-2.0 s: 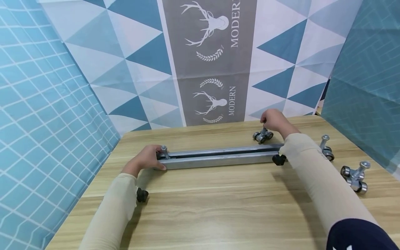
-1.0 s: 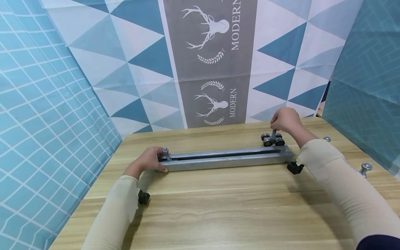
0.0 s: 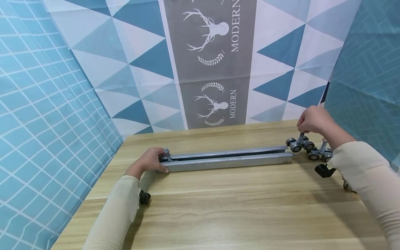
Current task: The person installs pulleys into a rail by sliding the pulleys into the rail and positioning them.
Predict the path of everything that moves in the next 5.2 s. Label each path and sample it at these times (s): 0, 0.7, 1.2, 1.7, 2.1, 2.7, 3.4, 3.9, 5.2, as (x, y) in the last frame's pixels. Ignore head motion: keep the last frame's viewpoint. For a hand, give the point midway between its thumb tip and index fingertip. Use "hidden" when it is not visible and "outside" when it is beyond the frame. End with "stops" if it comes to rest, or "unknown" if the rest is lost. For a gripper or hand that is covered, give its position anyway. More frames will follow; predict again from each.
four-wheeled metal pulley with bolt: (300, 142) (300, 147) (297, 150) (294, 150) (291, 151) (286, 150) (278, 151) (277, 151) (272, 151)
right hand: (299, 129) (300, 137) (297, 140) (294, 141) (291, 142) (284, 142) (274, 143) (274, 142) (269, 143)

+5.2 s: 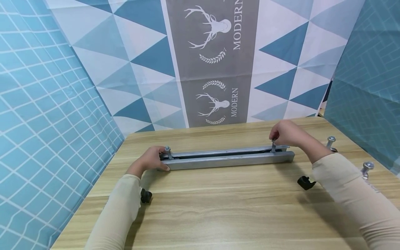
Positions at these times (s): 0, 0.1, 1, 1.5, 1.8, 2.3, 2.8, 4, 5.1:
four-wheeled metal pulley with bolt: (273, 149) (272, 149) (267, 150) (263, 150) (260, 150) (257, 151) (254, 151) (248, 151) (244, 151)
right hand: (271, 142) (270, 142) (265, 143) (260, 143) (257, 143) (253, 144) (250, 145) (244, 145) (239, 145)

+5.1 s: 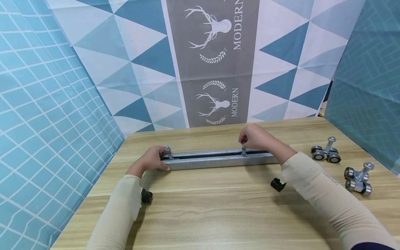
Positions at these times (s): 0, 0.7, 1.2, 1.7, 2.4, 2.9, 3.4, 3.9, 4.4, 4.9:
four-wheeled metal pulley with bolt: (244, 151) (239, 151) (236, 151) (233, 152) (228, 152) (224, 153) (221, 153) (218, 153) (215, 154) (210, 154)
right hand: (239, 145) (235, 146) (231, 146) (228, 146) (222, 146) (218, 147) (216, 147) (212, 147) stops

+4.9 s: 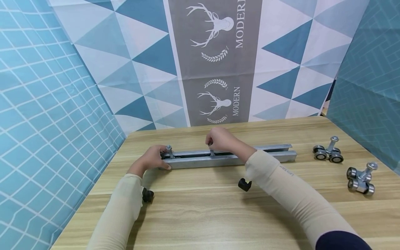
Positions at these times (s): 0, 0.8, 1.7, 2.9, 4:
right hand: (211, 145) (202, 148) (200, 148) (204, 146) (262, 145)

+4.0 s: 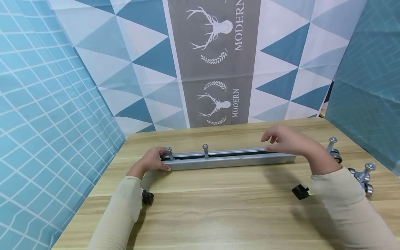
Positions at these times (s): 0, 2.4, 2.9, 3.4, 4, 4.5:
four-wheeled metal pulley with bolt: (362, 177) hidden hidden hidden (319, 162) (311, 155)

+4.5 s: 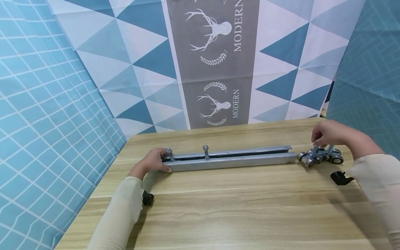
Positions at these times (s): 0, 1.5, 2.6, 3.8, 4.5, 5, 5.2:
four-wheeled metal pulley with bolt: (311, 156) (303, 151) (291, 150) (280, 150) (271, 150) (268, 151) (267, 151)
right hand: (313, 144) (301, 143) (289, 144) (278, 144) (268, 145) (264, 145) (263, 146)

